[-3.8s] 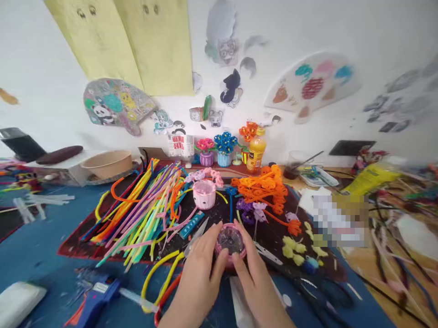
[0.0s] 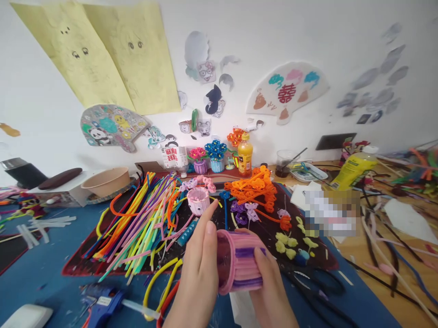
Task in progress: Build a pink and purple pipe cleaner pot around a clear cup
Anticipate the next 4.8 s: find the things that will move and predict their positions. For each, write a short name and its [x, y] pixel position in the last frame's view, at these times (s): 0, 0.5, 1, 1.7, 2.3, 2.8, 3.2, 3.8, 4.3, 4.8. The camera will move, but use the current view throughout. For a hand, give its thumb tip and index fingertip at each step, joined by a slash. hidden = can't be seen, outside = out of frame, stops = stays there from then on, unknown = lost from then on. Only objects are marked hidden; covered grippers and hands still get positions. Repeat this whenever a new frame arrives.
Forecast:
pink and purple pipe cleaner pot: [240, 261] [237, 256] [228, 257] [233, 258] [240, 255] [243, 253] [243, 253] [242, 253] [244, 252] [245, 253]
left hand: [209, 221]/[214, 204] [204, 224]/[220, 210] [196, 228]/[215, 212] [223, 227]/[228, 221] [230, 257]/[232, 263] [228, 257]/[233, 264] [227, 263]/[235, 257] [225, 261]/[232, 258] [222, 259]/[230, 257] [225, 257]/[232, 257]
right hand: [256, 244]/[234, 230] [233, 242]/[231, 235] [226, 245]/[222, 232] [242, 260]/[241, 239] [240, 255]/[252, 239] [238, 253]/[256, 244] [243, 252]/[255, 242] [241, 253]/[257, 245] [240, 255]/[260, 249] [243, 255]/[261, 246]

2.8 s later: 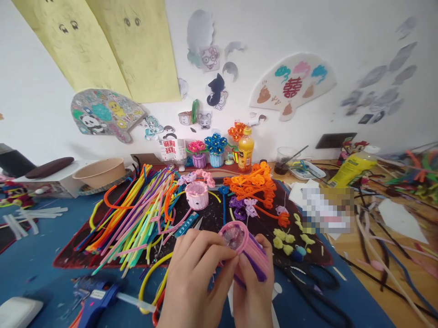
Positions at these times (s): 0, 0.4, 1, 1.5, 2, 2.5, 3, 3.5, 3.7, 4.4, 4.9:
pink and purple pipe cleaner pot: [244, 250] [243, 250] [242, 249] [244, 249] [246, 249] [245, 249] [244, 249] [245, 248] [244, 249] [247, 244] [238, 223]
left hand: [229, 254]/[234, 261] [228, 260]/[236, 255] [225, 258]/[233, 255] [222, 255]/[231, 254] [225, 253]/[233, 254] [224, 259]/[235, 260] [225, 257]/[235, 262] [222, 260]/[232, 258] [222, 260]/[232, 258] [230, 246]/[227, 224] [238, 227]/[229, 208]
right hand: [238, 250]/[255, 240] [243, 249]/[253, 238] [241, 250]/[256, 242] [240, 251]/[259, 245] [243, 252]/[261, 242] [242, 256]/[260, 241] [243, 256]/[261, 241] [240, 256]/[261, 241] [240, 257]/[260, 241] [265, 234]/[253, 221] [245, 214]/[238, 206]

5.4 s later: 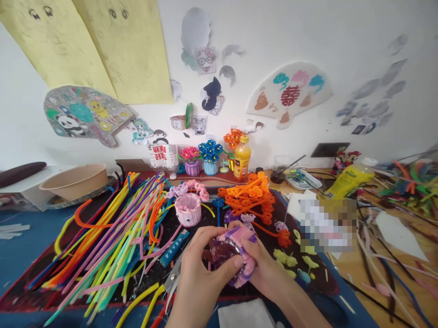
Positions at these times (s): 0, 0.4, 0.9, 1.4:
pink and purple pipe cleaner pot: [233, 254] [232, 252] [231, 254] [240, 248]
left hand: [244, 252]/[230, 235] [236, 252]/[227, 232] [241, 256]/[232, 233] [236, 270]/[223, 226]
right hand: [241, 240]/[231, 232] [237, 241]/[230, 228] [238, 241]/[229, 230] [246, 224]/[222, 234]

